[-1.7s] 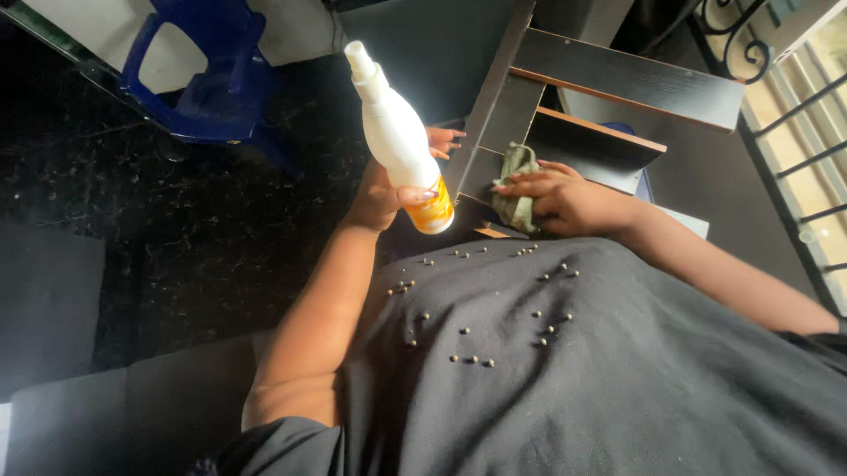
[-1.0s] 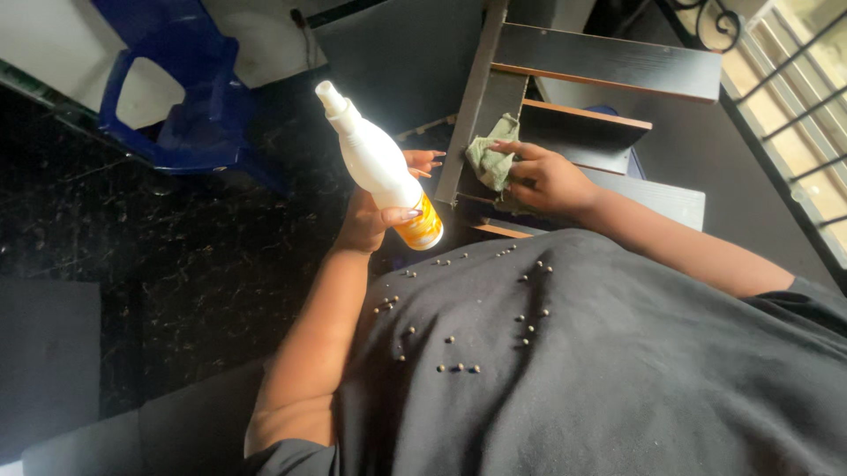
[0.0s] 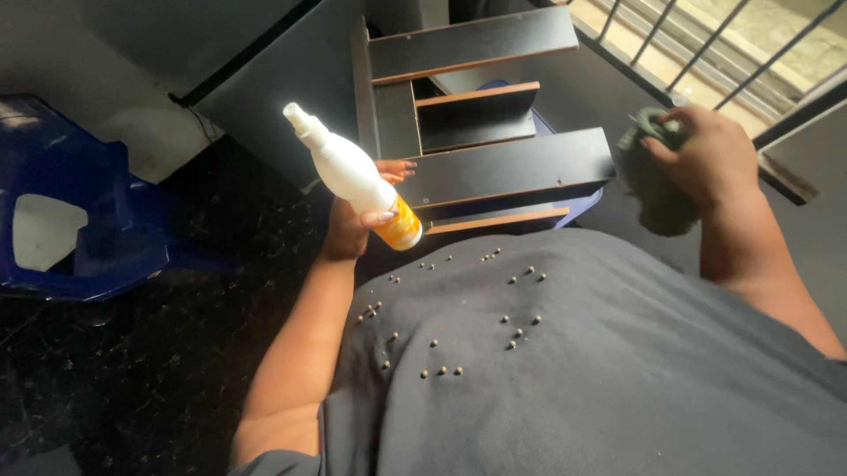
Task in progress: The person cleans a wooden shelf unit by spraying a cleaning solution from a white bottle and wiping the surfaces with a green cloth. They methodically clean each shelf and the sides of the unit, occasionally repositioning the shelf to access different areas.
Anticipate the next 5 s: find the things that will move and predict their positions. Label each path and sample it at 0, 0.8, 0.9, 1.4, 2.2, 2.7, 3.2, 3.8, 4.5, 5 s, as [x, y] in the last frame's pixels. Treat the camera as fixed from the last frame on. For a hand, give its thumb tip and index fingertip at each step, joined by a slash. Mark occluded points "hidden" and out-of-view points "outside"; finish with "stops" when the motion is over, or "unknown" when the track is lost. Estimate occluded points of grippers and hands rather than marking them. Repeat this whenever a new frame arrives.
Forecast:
white spray bottle with orange label: [356, 180] [360, 167] [354, 165] [358, 147] [367, 151] [367, 149] [368, 150] [366, 151] [375, 152] [375, 153]
green cloth: [655, 169] [532, 159] [516, 158] [413, 138] [408, 48] [516, 18] [554, 29] [485, 16] [637, 73] [599, 80]
left hand: [388, 218]/[398, 181] [386, 206]/[401, 175] [380, 202]/[398, 172] [386, 182]/[395, 152] [395, 183]/[398, 153] [396, 182]/[398, 154] [398, 180]/[399, 155] [395, 184]/[401, 159] [403, 185]/[408, 160] [403, 185]/[407, 157]
right hand: [645, 146]/[666, 118] [513, 184]/[502, 149] [494, 178]/[482, 147] [405, 137]/[399, 121] [395, 67]/[400, 42] [503, 13]/outside [557, 18]/[571, 1] [494, 52]/[481, 22] [635, 59]/[636, 42] [582, 49]/[586, 27]

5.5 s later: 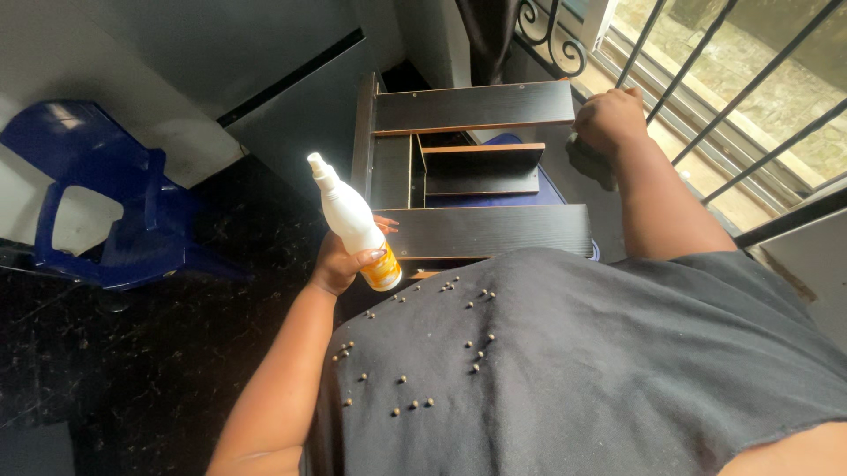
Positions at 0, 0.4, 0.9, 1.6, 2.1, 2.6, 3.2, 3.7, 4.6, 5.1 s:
white spray bottle with orange label: [353, 222] [353, 225] [351, 226] [350, 222] [346, 219] [348, 216] [341, 215] [350, 224] [311, 225] [355, 238]
green cloth: [590, 159] [606, 181] [618, 162] [449, 96] [468, 100] [384, 164] [359, 143] [387, 107] [428, 234] [574, 221]
left hand: [375, 256]/[384, 231] [378, 257]/[385, 233] [374, 258]/[382, 233] [371, 253]/[380, 230] [365, 252]/[376, 222] [364, 250]/[376, 223] [352, 252]/[372, 223] [367, 259]/[377, 234] [351, 267]/[364, 227] [378, 281]/[397, 248]
right hand: [584, 125]/[582, 130] [588, 146]/[598, 143] [607, 115]/[635, 119] [451, 122]/[447, 97] [462, 123]/[463, 101] [405, 200]/[393, 197] [335, 195]/[328, 167] [349, 113]/[353, 105] [441, 286]/[411, 274] [570, 263]/[555, 246]

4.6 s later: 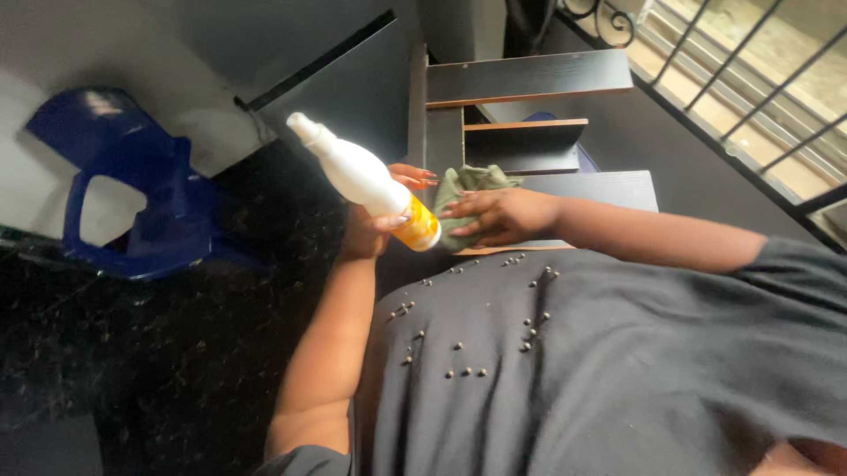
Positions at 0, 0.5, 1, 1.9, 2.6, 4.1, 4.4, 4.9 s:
white spray bottle with orange label: [367, 182] [404, 198] [425, 194] [420, 191] [583, 181] [831, 178] [795, 178] [670, 183]
green cloth: [470, 198] [612, 183] [525, 177] [633, 169] [689, 229] outside [829, 208] [710, 203]
dark wooden shelf unit: [513, 148] [513, 148] [513, 148] [513, 148] [513, 148] [553, 127] [543, 132] [508, 157]
left hand: [404, 222]/[415, 185] [427, 239]/[444, 208] [442, 234]/[453, 203] [441, 232]/[451, 200] [574, 222]/[566, 181] [651, 136]/[604, 157] [584, 146]/[543, 168] [479, 133]/[469, 160]
right hand: [483, 249]/[454, 237] [609, 226]/[593, 209] [505, 210]/[497, 182] [649, 156]/[646, 160] [698, 192]/[687, 144] [842, 180]/[833, 162] [806, 178]/[785, 155] [677, 188]/[652, 176]

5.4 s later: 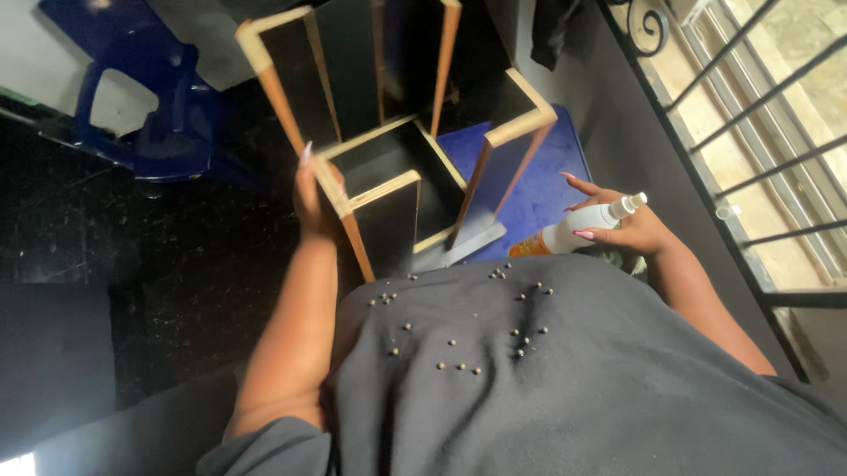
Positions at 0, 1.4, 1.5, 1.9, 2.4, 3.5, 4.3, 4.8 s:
white spray bottle with orange label: [577, 229] [594, 198] [595, 191] [447, 271] [299, 214] [240, 202] [187, 229] [333, 168]
green cloth: [617, 259] [604, 243] [596, 241] [456, 345] [317, 268] [309, 216] [159, 188] [59, 251]
dark wooden shelf unit: [404, 152] [353, 155] stops
left hand: [302, 155]/[333, 172] [404, 204]/[408, 188] [332, 196]/[322, 170] [231, 243]/[224, 186] [300, 264]/[273, 215] [233, 236]/[238, 198] [180, 262]/[194, 196] [90, 259]/[71, 253]
right hand: [586, 238]/[574, 209] [579, 221]/[606, 174] [575, 217]/[612, 159] [413, 304]/[423, 196] [290, 248]/[320, 188] [292, 175]/[290, 152] [187, 213]/[164, 145] [326, 154]/[309, 94]

